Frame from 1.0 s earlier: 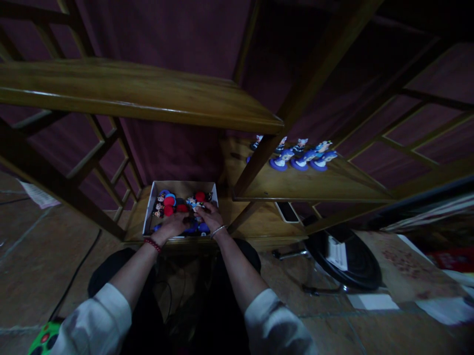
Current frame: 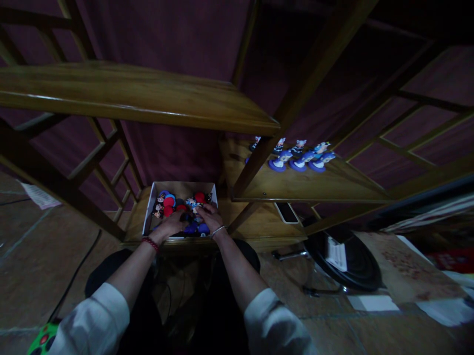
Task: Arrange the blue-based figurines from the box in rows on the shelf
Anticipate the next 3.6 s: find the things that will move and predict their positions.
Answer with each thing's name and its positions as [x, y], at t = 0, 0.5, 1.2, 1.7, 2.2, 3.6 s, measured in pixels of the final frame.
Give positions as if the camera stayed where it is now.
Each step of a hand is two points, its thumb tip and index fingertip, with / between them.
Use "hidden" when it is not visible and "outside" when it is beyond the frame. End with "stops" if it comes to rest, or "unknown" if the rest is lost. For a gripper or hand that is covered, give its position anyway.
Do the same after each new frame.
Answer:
left hand: [190, 224]/[191, 216] [192, 216]/[192, 206] [191, 213]/[193, 201] [192, 213]/[192, 201] [194, 214]/[196, 205] [194, 214]/[197, 207]

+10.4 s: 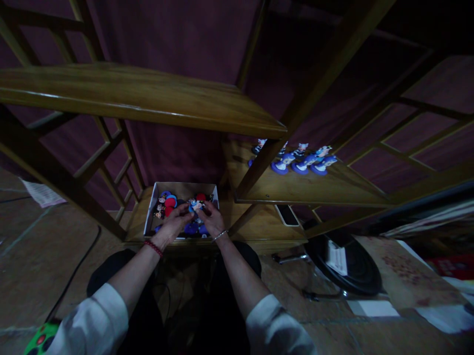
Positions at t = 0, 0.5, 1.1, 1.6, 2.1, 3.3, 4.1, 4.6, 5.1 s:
blue and white cow figurine: [196, 205] [196, 206] [195, 207] [194, 207] [195, 207] [196, 210] [204, 227] [244, 246] [314, 255]
round light-blue base: [191, 209] [191, 210] [191, 211] [191, 211] [192, 211] [192, 213] [199, 231] [243, 255] [310, 263]
left hand: [196, 214]/[194, 206] [193, 213]/[190, 207] [193, 214]/[190, 210] [193, 214]/[190, 209] [194, 215]/[191, 210] [193, 218]/[192, 212] [205, 240]/[203, 229] [245, 266]/[244, 253] [321, 279]/[309, 262]
right hand: [197, 209]/[199, 202] [197, 210]/[198, 204] [196, 211]/[196, 205] [195, 212]/[196, 204] [196, 212]/[196, 203] [196, 213]/[196, 205] [205, 233]/[203, 223] [240, 269]/[237, 242] [311, 276]/[305, 246]

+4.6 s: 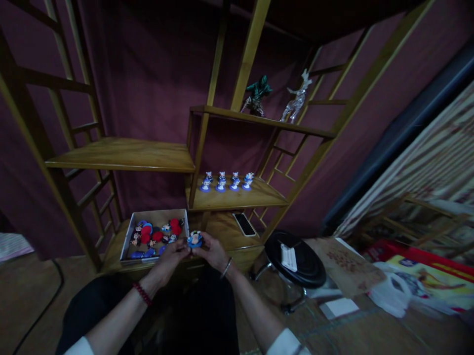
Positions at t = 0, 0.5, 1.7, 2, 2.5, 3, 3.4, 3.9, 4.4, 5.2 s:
blue and white cow figurine: [195, 238] [230, 231] [275, 198] [276, 192] [272, 188] [267, 185] [264, 183] stops
round light-blue base: [194, 244] [227, 236] [270, 204] [273, 197] [269, 191] [265, 189] [262, 187] stops
left hand: [193, 248]/[195, 243] [228, 241]/[228, 236] [265, 213]/[269, 205] [267, 209]/[273, 200] [270, 203]/[270, 195] [271, 200]/[266, 192] stops
right hand: [192, 252]/[191, 237] [227, 243]/[226, 229] [270, 208]/[268, 199] [271, 202]/[271, 194] [267, 195]/[267, 189] unknown

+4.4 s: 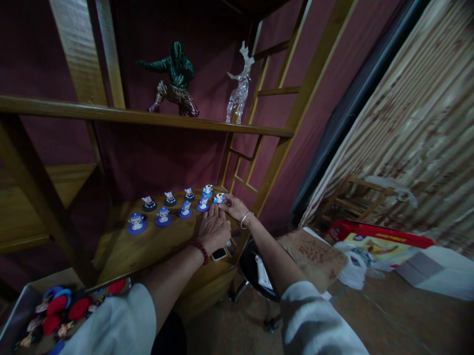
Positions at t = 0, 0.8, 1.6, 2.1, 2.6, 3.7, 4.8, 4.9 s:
left hand: [228, 221]/[222, 210] [229, 221]/[222, 210] [228, 221]/[222, 211] [226, 229]/[230, 221] [220, 246]/[230, 242] [155, 316]/[173, 297] outside outside

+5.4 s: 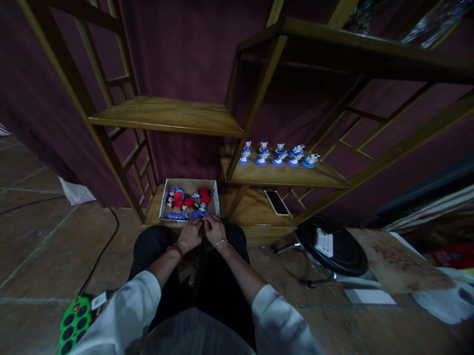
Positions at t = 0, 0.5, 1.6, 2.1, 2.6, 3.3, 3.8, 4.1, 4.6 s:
left hand: [198, 233]/[206, 224] [200, 231]/[202, 227] [184, 216]/[186, 214] [184, 214]/[185, 209] [185, 216]/[186, 213] [186, 215]/[189, 209] stops
right hand: [207, 223]/[201, 221] [206, 215]/[202, 214] [201, 212]/[200, 211] [202, 213]/[200, 209] [200, 212]/[197, 209] stops

